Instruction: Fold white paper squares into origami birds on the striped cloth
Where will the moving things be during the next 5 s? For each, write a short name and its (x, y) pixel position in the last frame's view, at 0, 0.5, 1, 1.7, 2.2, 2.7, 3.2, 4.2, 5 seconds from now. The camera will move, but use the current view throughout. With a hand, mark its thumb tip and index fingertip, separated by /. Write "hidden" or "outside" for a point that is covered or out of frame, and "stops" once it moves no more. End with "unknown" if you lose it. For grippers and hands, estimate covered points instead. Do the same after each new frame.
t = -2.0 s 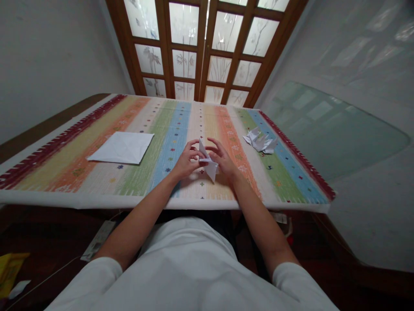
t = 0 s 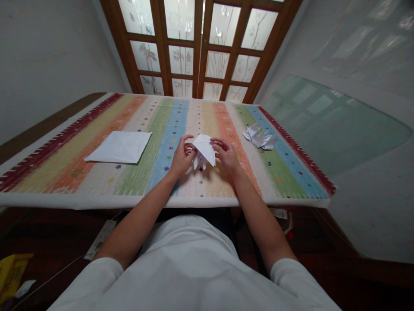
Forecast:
white origami paper bird: (204, 149) (205, 153) (206, 152) (203, 146) (196, 153) (194, 153) (195, 164) (198, 168) (125, 143)
white origami paper bird: (259, 139) (259, 139) (259, 139) (259, 139) (259, 139) (259, 139) (259, 139) (256, 138) (250, 138)
left hand: (198, 148)/(194, 139) (192, 155)/(197, 147) (203, 152)/(196, 150) (196, 145)/(189, 154) (181, 145)/(180, 155) (179, 151)/(175, 143) (197, 174)/(192, 158) (187, 170)/(188, 161) (103, 138)/(108, 134)
right hand: (211, 146)/(210, 142) (214, 147)/(210, 136) (210, 153)/(204, 141) (233, 136)/(223, 144) (213, 150)/(217, 142) (215, 156)/(216, 136) (203, 163)/(201, 162) (250, 141)/(252, 134) (248, 134)/(259, 137)

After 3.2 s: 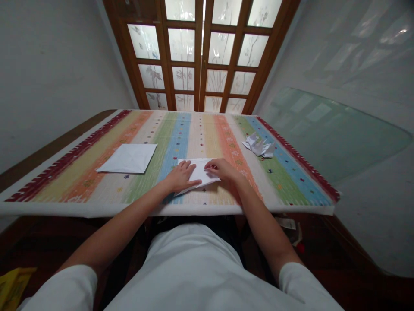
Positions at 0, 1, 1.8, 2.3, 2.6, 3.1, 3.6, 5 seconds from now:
white origami paper bird: (198, 173) (201, 176) (134, 155) stops
white origami paper bird: (259, 148) (255, 146) (249, 147) (215, 149) (203, 153) (205, 159) (206, 160) (208, 163)
left hand: (200, 182)/(196, 167) (190, 179)/(192, 170) (114, 151)/(119, 146) (198, 154)/(195, 149) (211, 163)/(202, 155) (207, 168)/(206, 157) (207, 164)/(204, 156) (207, 162)/(204, 161)
right hand: (206, 171)/(203, 170) (250, 150)/(252, 143) (247, 143)/(257, 145) (216, 150)/(226, 146) (207, 156)/(215, 147) (213, 153)/(210, 154) stops

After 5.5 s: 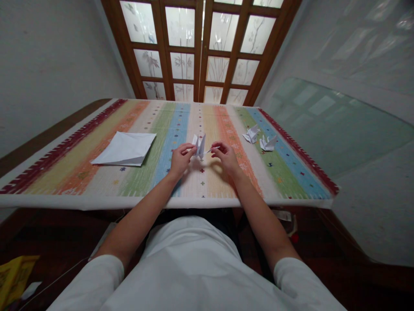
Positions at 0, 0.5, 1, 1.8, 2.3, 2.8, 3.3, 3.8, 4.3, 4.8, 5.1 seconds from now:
white origami paper bird: (200, 148) (198, 148) (204, 150) (211, 149) (204, 151) (201, 154) (200, 154) (205, 151) stops
left hand: (196, 148)/(195, 149) (195, 147)/(193, 148) (201, 150)/(200, 150) (205, 158)/(208, 162) (202, 152)/(198, 152) (206, 159)/(199, 152) (204, 158)/(197, 152) (200, 151)/(199, 149) (207, 158)/(194, 153) (207, 161)/(200, 162) (204, 157)/(200, 158)
right hand: (211, 149)/(212, 147) (202, 157)/(204, 158) (205, 152)/(207, 154) (214, 146)/(215, 147) (206, 153)/(205, 152) (204, 154)/(203, 152) (203, 156)/(202, 154) (208, 151)/(208, 148) (208, 151)/(209, 147) (212, 148)/(216, 146) (212, 147)/(217, 145)

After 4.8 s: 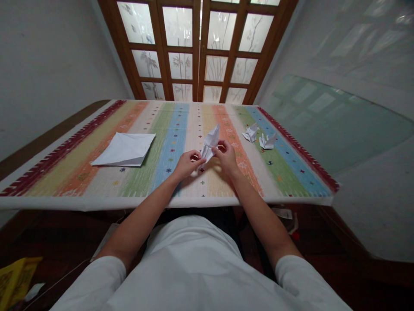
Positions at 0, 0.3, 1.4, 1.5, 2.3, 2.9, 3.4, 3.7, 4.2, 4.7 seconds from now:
white origami paper bird: (209, 147) (208, 149) (207, 151) (207, 151) (203, 153) (204, 153) (201, 152) (203, 155) (207, 150) (202, 149)
left hand: (206, 160)/(200, 161) (204, 156)/(200, 158) (201, 154)/(197, 153) (201, 154)/(197, 153) (196, 147)/(198, 147) (203, 156)/(199, 152) (199, 149)/(193, 145) (202, 151)/(199, 153) (204, 153)/(200, 156) (190, 145)/(187, 143)
right hand: (211, 148)/(215, 145) (212, 147)/(216, 145) (210, 149)/(212, 146) (210, 149)/(212, 146) (204, 155)/(206, 143) (205, 153)/(206, 146) (212, 144)/(208, 156) (204, 153)/(204, 154) (210, 149)/(216, 151) (212, 148)/(218, 144)

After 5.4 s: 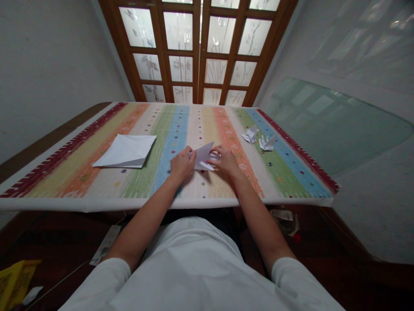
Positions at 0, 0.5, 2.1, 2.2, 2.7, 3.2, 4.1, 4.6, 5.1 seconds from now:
white origami paper bird: (204, 156) (199, 157) (202, 176) (201, 175) (206, 189) (99, 109) (128, 149) stops
white origami paper bird: (267, 143) (267, 143) (267, 143) (267, 143) (268, 143) (267, 141) (209, 142) (205, 149) (210, 159)
left hand: (195, 152)/(193, 155) (189, 149)/(188, 158) (195, 198)/(201, 177) (195, 208)/(204, 184) (186, 191)/(197, 195) (75, 115)/(79, 109) (206, 150)/(199, 148) (203, 150)/(198, 143) (209, 157)/(209, 152)
right hand: (207, 161)/(208, 155) (215, 164)/(210, 161) (221, 163)/(220, 152) (233, 152)/(237, 141) (261, 143)/(269, 140) (265, 141)/(270, 139) (213, 146)/(216, 140) (210, 153)/(210, 148) (213, 153)/(212, 151)

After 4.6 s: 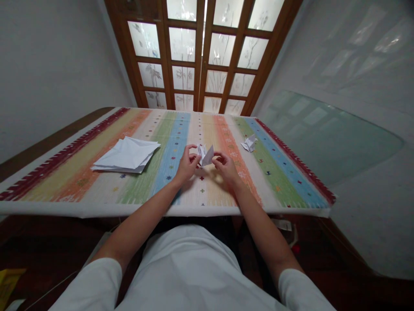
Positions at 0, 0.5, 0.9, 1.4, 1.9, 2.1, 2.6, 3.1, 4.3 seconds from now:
white origami paper bird: (205, 156) (210, 166) (212, 166) (205, 167) (202, 163) (203, 162) (207, 157) (208, 162) (209, 170)
left hand: (203, 157)/(198, 150) (209, 164)/(209, 159) (209, 165)/(210, 162) (205, 161)/(201, 161) (200, 157)/(199, 157) (201, 157)/(198, 157) (205, 159)/(197, 157) (208, 165)/(201, 163) (205, 160)/(196, 150)
right hand: (210, 161)/(210, 155) (212, 160)/(212, 158) (213, 161)/(211, 161) (215, 163)/(216, 164) (202, 176)/(206, 172) (204, 168)/(207, 169) (211, 159)/(212, 159) (215, 158)/(210, 161) (210, 166)/(215, 165)

